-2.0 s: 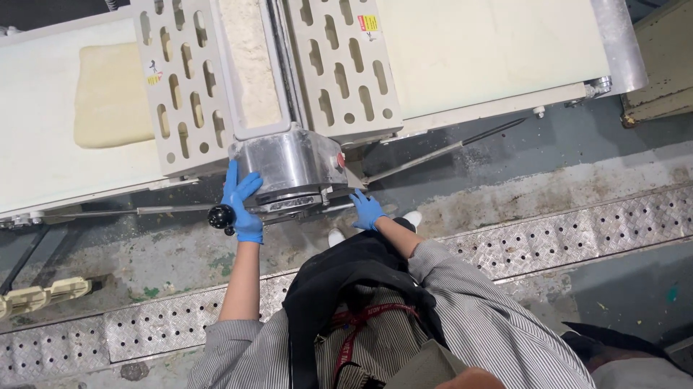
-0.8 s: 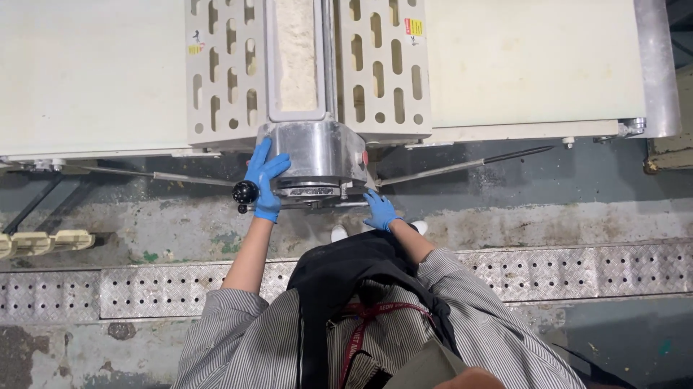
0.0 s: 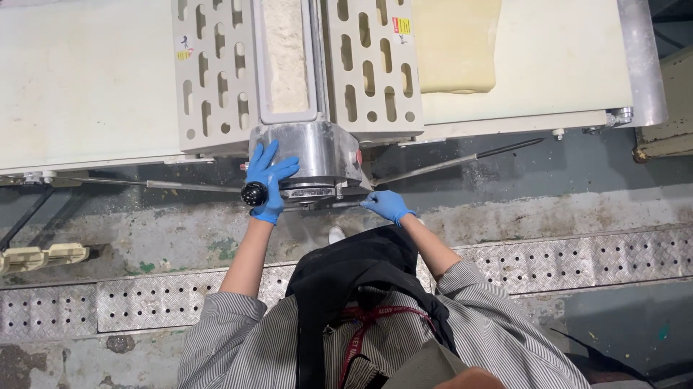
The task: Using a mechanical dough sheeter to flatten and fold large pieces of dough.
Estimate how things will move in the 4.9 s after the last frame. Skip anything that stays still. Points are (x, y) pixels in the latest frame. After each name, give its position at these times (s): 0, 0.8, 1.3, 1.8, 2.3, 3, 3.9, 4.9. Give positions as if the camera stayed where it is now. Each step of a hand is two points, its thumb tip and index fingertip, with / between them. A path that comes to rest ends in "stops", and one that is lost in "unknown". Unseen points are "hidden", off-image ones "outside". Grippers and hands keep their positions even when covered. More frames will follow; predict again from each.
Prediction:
thickness lever with black ball knob: (254, 194) (256, 188) (255, 189) (257, 187) (272, 190) (272, 189) (269, 202) (290, 192)
left hand: (275, 169)/(297, 166) (275, 166)/(298, 163) (274, 165)/(297, 163) (276, 164)/(299, 163) (293, 168)/(308, 159) (298, 187)/(332, 161) (299, 199)/(330, 171) (316, 194)/(341, 173)
right hand: (361, 204)/(370, 206) (365, 207)/(368, 201) (365, 207)/(367, 199) (365, 207)/(368, 200) (359, 225)/(359, 192) (359, 223)/(359, 191) (361, 221)/(359, 193) (367, 202)/(363, 197)

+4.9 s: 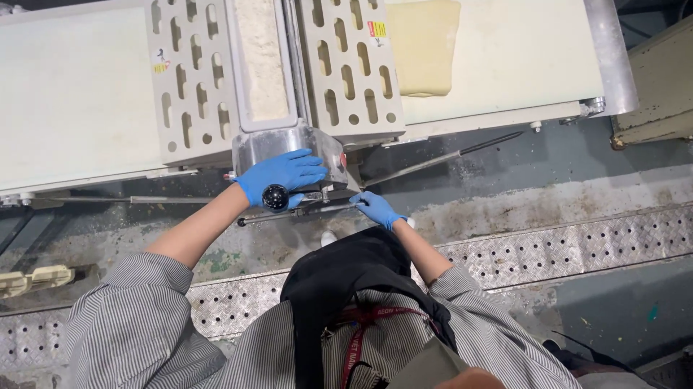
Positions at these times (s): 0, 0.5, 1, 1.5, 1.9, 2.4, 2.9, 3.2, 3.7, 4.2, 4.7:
thickness lever with black ball knob: (275, 197) (278, 195) (279, 197) (280, 192) (282, 193) (291, 191) (295, 193) (295, 195) (294, 194) (294, 195) (316, 189)
left hand: (301, 198)/(324, 176) (295, 193)/(326, 172) (294, 191)/(323, 174) (304, 192)/(320, 178) (301, 188)/(322, 180) (314, 191)/(323, 175) (317, 189)/(322, 178) (314, 197)/(323, 182) (310, 192)/(330, 176) (313, 191)/(331, 174) (319, 194)/(334, 179)
right hand: (355, 205)/(351, 201) (353, 200)/(355, 206) (353, 205)/(353, 201) (352, 211)/(355, 204) (353, 212)/(357, 203) (350, 224)/(352, 192) (351, 226)/(350, 193) (351, 226)/(349, 194) (351, 225)/(349, 195) (352, 225)/(350, 195) (352, 212)/(357, 204)

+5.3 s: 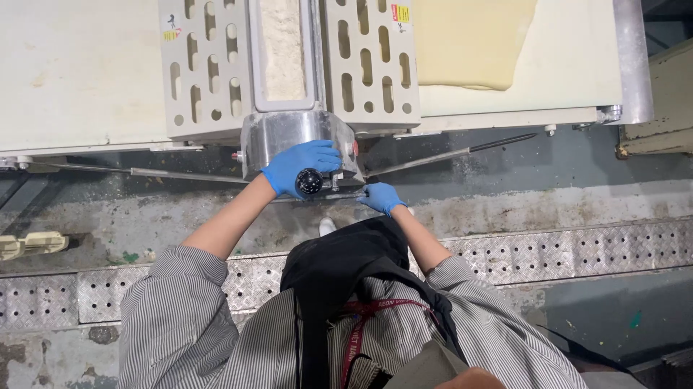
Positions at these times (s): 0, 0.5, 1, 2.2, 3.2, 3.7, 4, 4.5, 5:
left hand: (318, 191)/(341, 168) (318, 188)/(340, 169) (320, 186)/(338, 168) (318, 184)/(337, 167) (333, 183)/(337, 168) (331, 180)/(338, 168) (330, 180)/(339, 168) (328, 184)/(339, 168) (326, 184)/(340, 169)
right hand: (357, 200)/(365, 195) (358, 199)/(362, 193) (359, 198)/(362, 190) (358, 196)/(361, 191) (349, 210)/(351, 181) stops

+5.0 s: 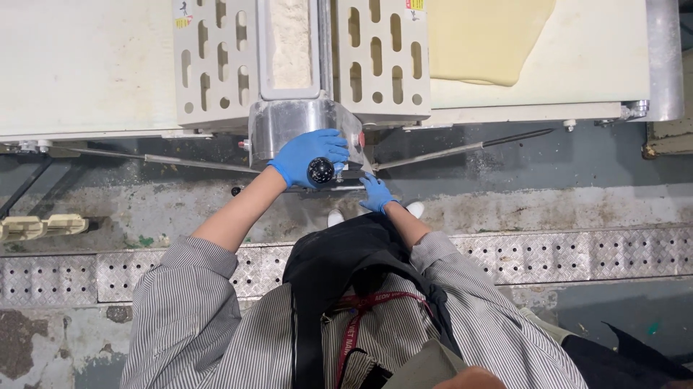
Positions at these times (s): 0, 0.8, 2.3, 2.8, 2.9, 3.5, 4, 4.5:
thickness lever with black ball knob: (321, 171) (333, 171) (331, 171) (329, 169) (330, 169) (327, 169) (339, 173) (339, 172)
left hand: (331, 177)/(346, 162) (338, 176)/(339, 171) (335, 173)/(334, 171) stops
right hand: (359, 204)/(361, 176) (360, 188)/(362, 185) (362, 182)/(363, 188) (370, 175)/(368, 177) (369, 175)/(368, 177) (359, 190)/(364, 184) (352, 206)/(358, 177) (354, 208)/(357, 179)

